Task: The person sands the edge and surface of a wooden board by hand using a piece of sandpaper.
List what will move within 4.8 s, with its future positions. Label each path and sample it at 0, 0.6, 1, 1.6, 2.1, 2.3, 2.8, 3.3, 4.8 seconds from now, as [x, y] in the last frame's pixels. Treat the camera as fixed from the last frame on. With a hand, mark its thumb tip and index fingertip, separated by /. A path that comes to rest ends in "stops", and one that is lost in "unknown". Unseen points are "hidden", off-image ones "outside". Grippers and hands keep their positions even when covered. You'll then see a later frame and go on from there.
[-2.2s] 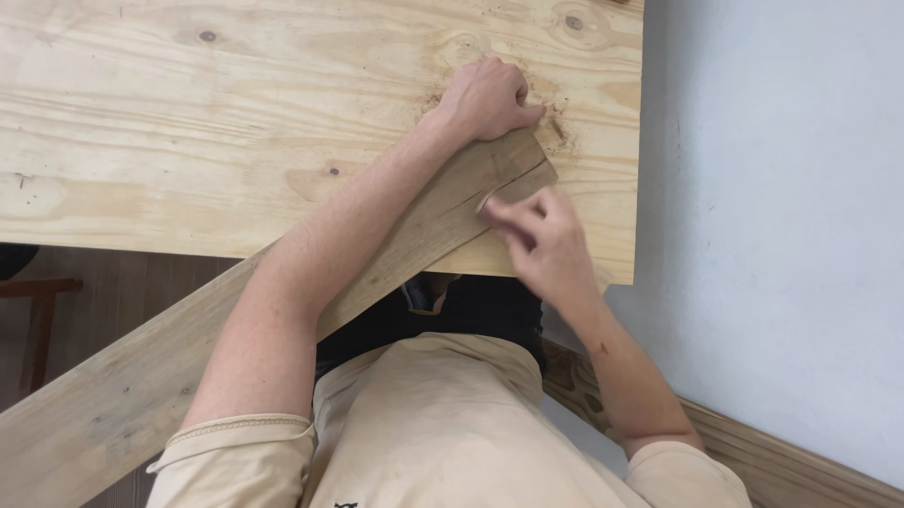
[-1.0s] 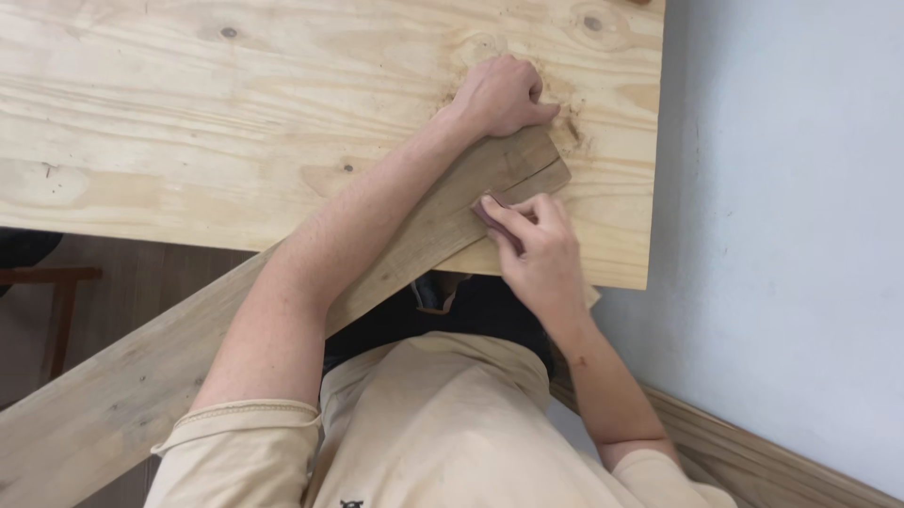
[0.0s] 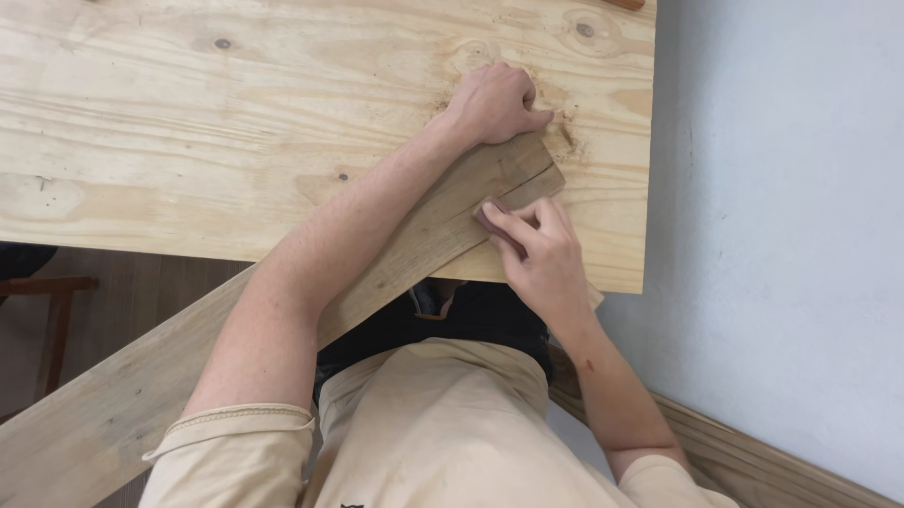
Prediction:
long weathered wooden board: [367, 288] [365, 285] [364, 287] [366, 287] [362, 289] [363, 286] [364, 293] [277, 294] [303, 302]
wooden sanding stick wrapped in maroon sandpaper: [508, 237] [501, 218] [504, 218] [503, 208] [499, 204] [509, 247] [559, 186] [563, 178] [589, 185]
left hand: [552, 113]/[511, 118] [553, 113]/[515, 121] [547, 110]/[512, 119] [550, 108]/[510, 119] [547, 106]/[511, 114] [549, 104]/[510, 112] [525, 76]/[525, 78] [476, 258]/[445, 137] [516, 251]/[493, 155]
right hand: [495, 233]/[484, 209] [489, 217]/[483, 186] [495, 217]/[489, 188] [495, 208]/[492, 175] [488, 205]/[489, 166] [499, 248]/[500, 213] [550, 191]/[553, 163] [548, 186]/[557, 158] [575, 192]/[580, 164]

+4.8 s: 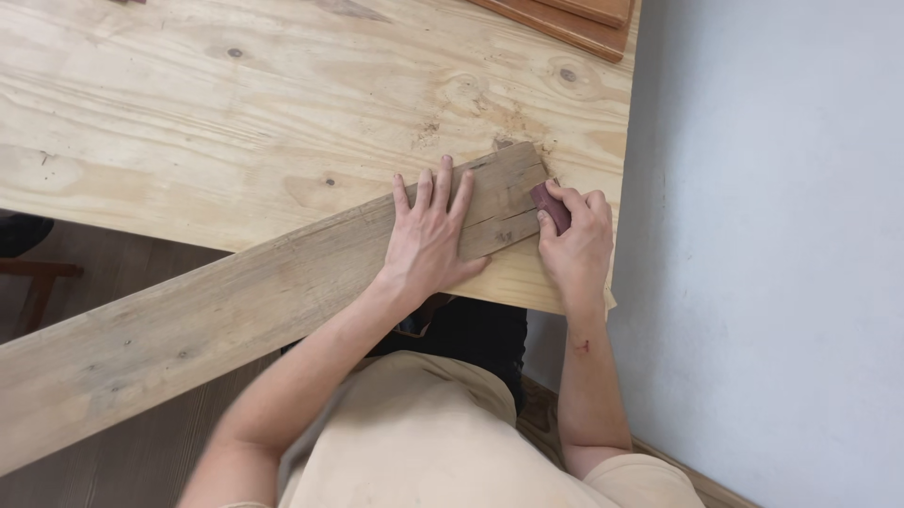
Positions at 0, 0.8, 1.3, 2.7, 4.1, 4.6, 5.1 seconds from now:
long weathered wooden board: [268, 294] [258, 297] [270, 314] [267, 301] [365, 281] [380, 267] [382, 267]
wooden sanding stick wrapped in maroon sandpaper: [555, 212] [556, 209] [562, 212] [598, 199] [568, 187] [565, 160] [561, 146]
left hand: [481, 266]/[466, 174] [355, 372]/[354, 351] [358, 361]/[350, 325] [281, 332]/[333, 341] [526, 159]/[522, 157] stops
right hand: [542, 217]/[548, 191] [544, 213]/[550, 186] [548, 218]/[554, 189] [585, 204]/[596, 175] [558, 191]/[564, 162] [562, 175]/[566, 133] [558, 160]/[567, 115]

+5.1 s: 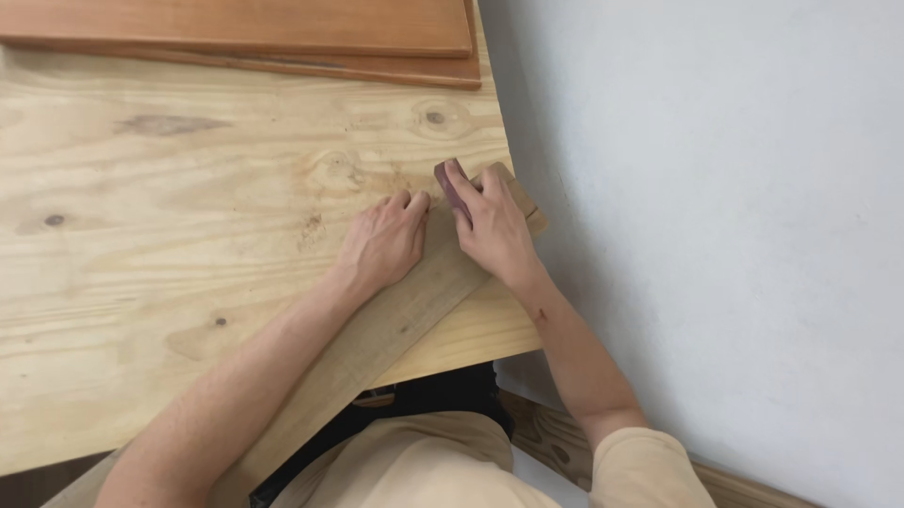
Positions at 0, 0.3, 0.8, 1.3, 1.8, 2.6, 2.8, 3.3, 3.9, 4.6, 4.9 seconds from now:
wooden sanding stick wrapped in maroon sandpaper: [456, 198] [470, 255] [459, 234] [457, 215] [437, 276] [443, 271] [443, 278] [406, 259] [415, 222] [415, 219] [434, 198]
left hand: [424, 221]/[419, 220] [420, 218]/[421, 221] [419, 222]/[422, 220] [416, 224]/[421, 220] [464, 255]/[467, 219] [454, 258]/[453, 214] [453, 257]/[450, 230] [456, 247]/[457, 216] [453, 205]/[470, 205] [457, 209]/[470, 202] [480, 193]/[490, 184]
right hand: [458, 211]/[451, 168] [468, 263]/[465, 219] [456, 239]/[455, 194] [450, 218]/[450, 175] [461, 244]/[438, 230] [507, 164]/[515, 209] [506, 163]/[514, 208] [507, 163]/[515, 207] [493, 171]/[509, 208] [522, 174]/[512, 203] [520, 184]/[505, 193]

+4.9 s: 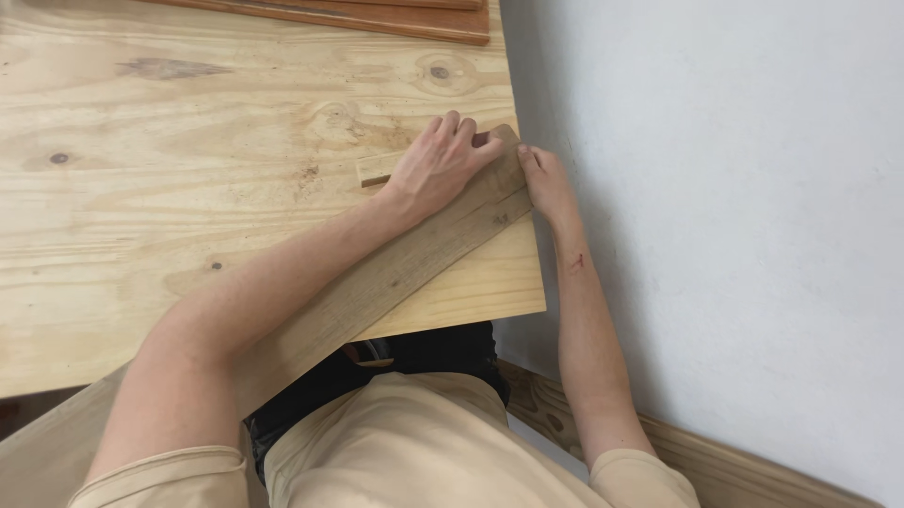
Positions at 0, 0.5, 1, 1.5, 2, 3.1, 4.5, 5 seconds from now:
wooden sanding stick wrapped in maroon sandpaper: [431, 154] [455, 136] [456, 139] [465, 126] [464, 131] [462, 128] [462, 126] [411, 176]
left hand: [478, 150]/[489, 141] [504, 139]/[505, 128] [511, 143]/[513, 134] [515, 137]/[522, 118] [512, 140]/[518, 126] [513, 130]/[511, 122] [515, 134]/[517, 120] [468, 178]/[472, 161]
right hand: [523, 146]/[508, 156] [537, 151]/[521, 178] stops

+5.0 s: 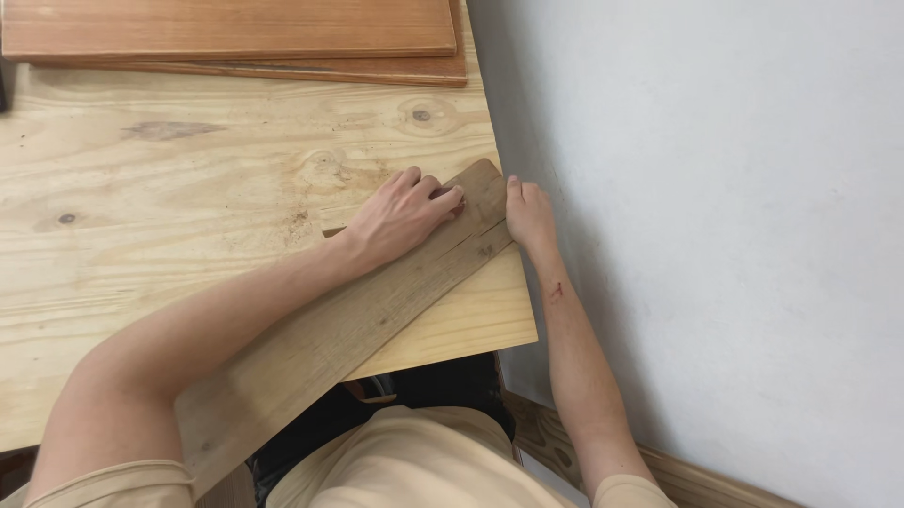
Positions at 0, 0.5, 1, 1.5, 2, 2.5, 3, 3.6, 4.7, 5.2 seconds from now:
wooden sanding stick wrapped in maroon sandpaper: [397, 214] [396, 221] [384, 232] [434, 177] [447, 172] [433, 187] [402, 212] [411, 202] [428, 187] [433, 175]
left hand: [452, 214]/[456, 197] [442, 213]/[448, 202] [420, 216]/[438, 202] [480, 178]/[486, 162] [497, 178]/[499, 166] [483, 190]/[485, 178] [453, 207]/[455, 196] [461, 196]/[468, 189] [469, 175]/[478, 169] [477, 169]/[483, 155]
right hand: [517, 177]/[504, 208] [514, 177]/[505, 211] [490, 157]/[509, 197] [519, 179]/[514, 189] [518, 181]/[504, 207] [516, 179]/[505, 204] [516, 172]/[511, 188] [494, 169]/[510, 210] [511, 171]/[505, 204] [512, 174]/[502, 212]

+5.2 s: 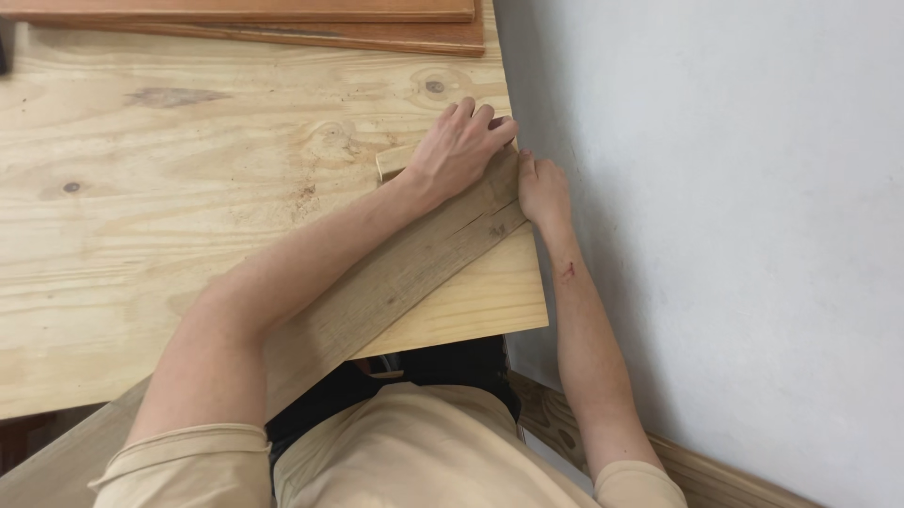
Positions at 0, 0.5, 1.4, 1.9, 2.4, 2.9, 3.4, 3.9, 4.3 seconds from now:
wooden sanding stick wrapped in maroon sandpaper: [446, 148] [444, 157] [433, 171] [439, 141] [426, 140] [429, 142] [431, 148] [444, 126] [459, 119]
left hand: [493, 143]/[500, 128] [495, 154]/[497, 139] [475, 161]/[485, 153] [488, 139]/[493, 120] [470, 139]/[492, 134] [480, 153]/[490, 137] [478, 172]/[490, 167] [491, 189]/[487, 160] [483, 185]/[492, 171]

